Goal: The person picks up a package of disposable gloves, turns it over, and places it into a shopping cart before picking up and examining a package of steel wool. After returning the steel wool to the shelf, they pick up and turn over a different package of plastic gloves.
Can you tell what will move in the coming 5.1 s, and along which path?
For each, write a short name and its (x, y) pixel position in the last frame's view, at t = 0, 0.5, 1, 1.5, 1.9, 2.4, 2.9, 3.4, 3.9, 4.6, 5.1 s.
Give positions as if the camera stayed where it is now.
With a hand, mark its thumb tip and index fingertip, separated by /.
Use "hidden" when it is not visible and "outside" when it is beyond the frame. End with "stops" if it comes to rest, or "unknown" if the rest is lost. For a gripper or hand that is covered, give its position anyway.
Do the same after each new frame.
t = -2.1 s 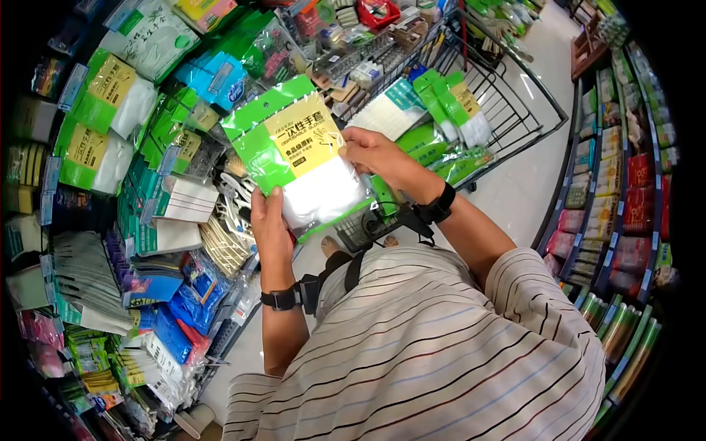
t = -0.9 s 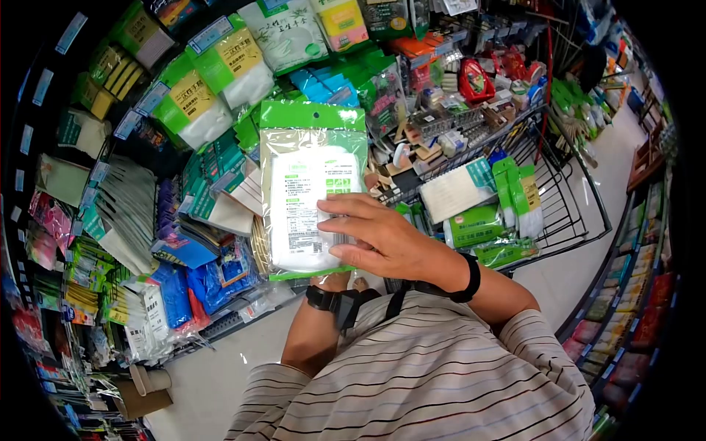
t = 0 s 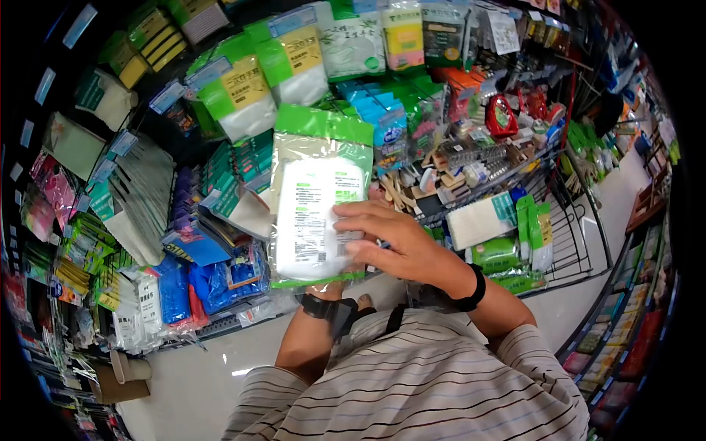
green and yellow disposable glove pack: (320, 196) (313, 172) (322, 141) (316, 127) (301, 106) (301, 100) (302, 84) (302, 82) (301, 69) stops
left hand: (321, 216)/(346, 206) (293, 178)/(308, 176) (289, 150)/(292, 142) (289, 121)/(295, 116) (277, 101)/(283, 98) (274, 91)/(284, 89) (275, 73)/(285, 70) (274, 69)/(283, 68) (272, 73)/(274, 72) (383, 195)/(382, 189) (449, 235)/(445, 231)
right hand: (354, 247)/(341, 227) (316, 171)/(313, 154) (339, 130)/(334, 123) (338, 109)/(337, 105) (319, 34)/(326, 29) (323, 5)/(315, 5) outside outside/(310, 1) (341, 30)/(329, 30) (505, 234)/(494, 230) (551, 294)/(543, 288)

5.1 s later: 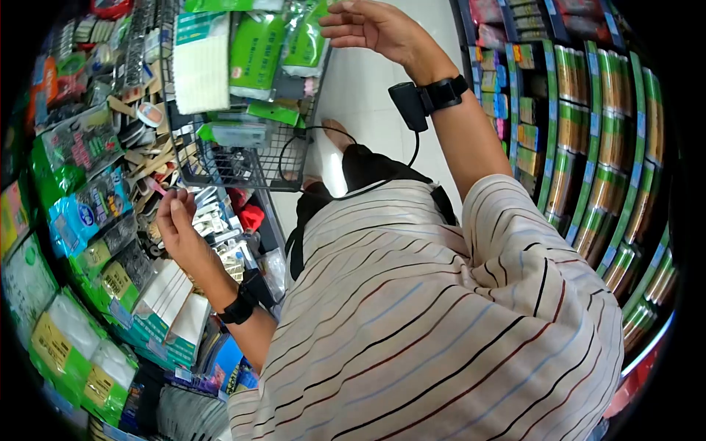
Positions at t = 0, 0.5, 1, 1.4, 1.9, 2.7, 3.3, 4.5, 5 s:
green and yellow disposable glove pack: outside outside outside outside outside outside (114, 161) (138, 335) (142, 367)
left hand: (172, 203)/(172, 192) (208, 148)/(209, 142) (172, 200)/(174, 190) (179, 257)/(182, 246) (196, 261)/(198, 251) (186, 228)/(188, 217) (134, 215)/(120, 179) (151, 378)/(137, 357) (156, 385)/(143, 365)
right hand: (347, 4)/(330, 11) (383, 15)/(366, 21) outside (222, 24)/(226, 25) outside outside (141, 199)/(131, 188) (134, 348)/(132, 336) (165, 414)/(145, 398)

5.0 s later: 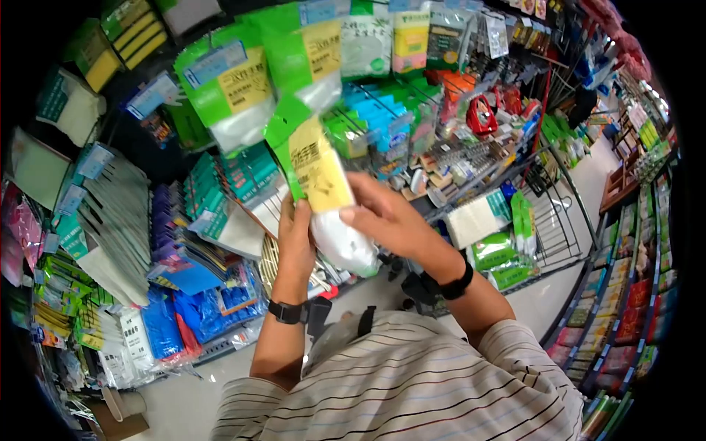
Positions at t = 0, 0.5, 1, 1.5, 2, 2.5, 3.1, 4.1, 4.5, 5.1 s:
green and yellow disposable glove pack: (320, 185) (232, 195) (250, 156) (225, 161) (228, 142) (237, 126) (239, 115) (234, 97) stops
blue price tag holder: (215, 64) (215, 64) (215, 64) (215, 64) (203, 48) (206, 46) (213, 56) stops
left hand: (303, 198)/(308, 185) (255, 205)/(278, 189) (236, 172)/(241, 162) (207, 163)/(214, 153) (206, 138)/(216, 127) (214, 114)/(224, 106) (212, 102)/(220, 97) (312, 201)/(302, 191) (413, 241)/(406, 232) (426, 258)/(417, 253)
right hand: (343, 214)/(333, 183) (265, 248)/(247, 202) (270, 143)/(263, 134) (232, 63)/(245, 47) (225, 23)/(217, 30) (226, 21)/(218, 30) (231, 34)/(226, 40) (503, 217)/(495, 216) (519, 236)/(523, 230) (519, 238)/(521, 233)

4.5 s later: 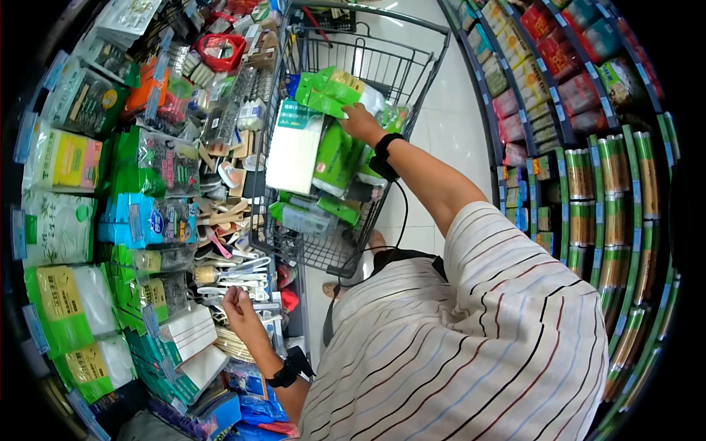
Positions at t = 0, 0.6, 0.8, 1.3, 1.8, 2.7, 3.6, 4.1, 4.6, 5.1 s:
green and yellow disposable glove pack: (333, 101) (340, 106) (343, 97) (315, 100) (258, 171) (203, 265) (169, 359) (152, 410) (138, 413) (117, 400)
left hand: (241, 294)/(234, 287) (266, 292)/(259, 288) (268, 283)/(263, 279) (297, 168)/(290, 161) (242, 198)/(253, 181) (207, 264)/(216, 235) (166, 377)/(157, 358) (150, 422)/(142, 410) (134, 423)/(125, 412) (114, 415)/(105, 402)
right hand: (342, 121)/(342, 108) (348, 115)/(346, 107) (352, 110)/(350, 103) (346, 127)/(330, 108) (302, 211)/(279, 204) (250, 312)/(201, 263) (166, 351)/(161, 340) (110, 413)/(98, 391) (79, 417)/(73, 401) unknown

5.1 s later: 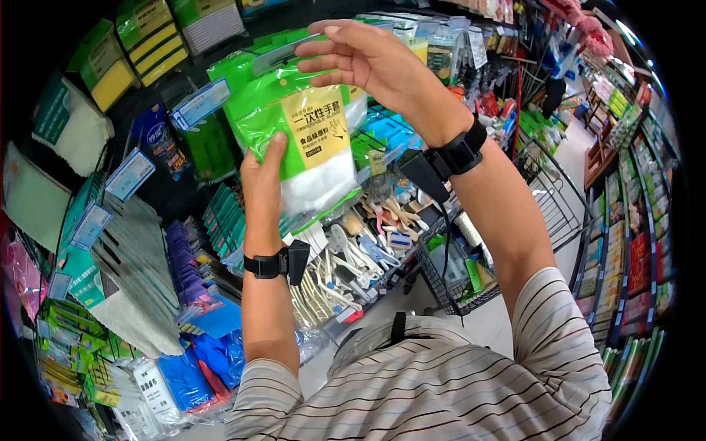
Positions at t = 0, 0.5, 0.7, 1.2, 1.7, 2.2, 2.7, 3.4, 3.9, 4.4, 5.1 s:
green and yellow disposable glove pack: (300, 143) (296, 133) (293, 133) (291, 120) (285, 121) stops
metal shopping cart: (502, 226) (502, 226) (502, 226) (502, 226) (502, 226) (495, 239) (491, 242) (509, 273) (521, 295) (513, 318) (500, 343)
blue price tag holder: (285, 52) (289, 53) (294, 56) (288, 71) stops
left hand: (279, 135)/(280, 125) (276, 121)/(276, 113) (271, 121)/(273, 114) (267, 125)/(260, 123) (282, 193)/(259, 182) (425, 278)/(415, 258) (466, 318)/(458, 294) (448, 331)/(441, 310) (430, 330)/(426, 313) (414, 325)/(416, 307) (401, 317)/(405, 300)
right hand: (335, 29)/(312, 32) (336, 33)/(314, 36) (339, 40)/(323, 42) (395, 126)/(376, 123) (486, 253)/(488, 255) (511, 284)/(515, 275) (514, 286)/(521, 282) (498, 322)/(506, 315) (500, 344)/(506, 344) (480, 362)/(485, 360) (453, 373)/(460, 373)

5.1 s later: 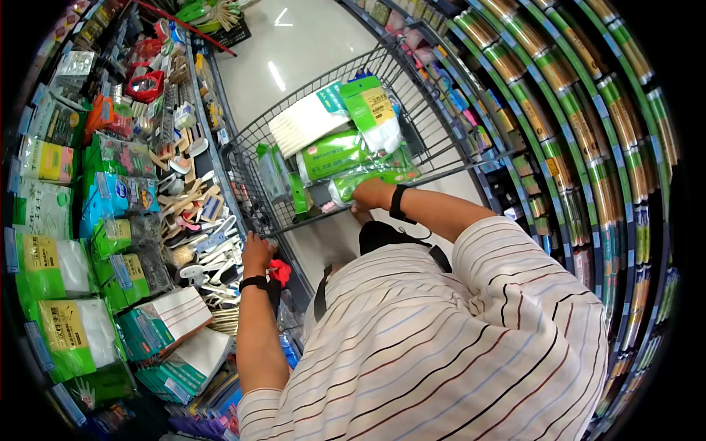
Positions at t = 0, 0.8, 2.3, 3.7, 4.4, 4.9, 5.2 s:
green and yellow disposable glove pack: (373, 114) (377, 118) (177, 274) (129, 374) (132, 379) (102, 347) (87, 342)
metal shopping cart: (353, 141) (353, 149) (290, 194) stops
left hand: (273, 246)/(258, 235) (289, 244)/(279, 226) (179, 296)/(176, 275) (163, 378)/(152, 339) (147, 377)/(142, 353) (65, 381)/(60, 367) (51, 374)/(41, 358)
right hand: (355, 211)/(362, 200) (357, 147)/(359, 134) (195, 201)/(190, 212) (183, 365)/(166, 362) (132, 349)/(124, 331) (99, 316)/(97, 309) (82, 311)/(82, 305)

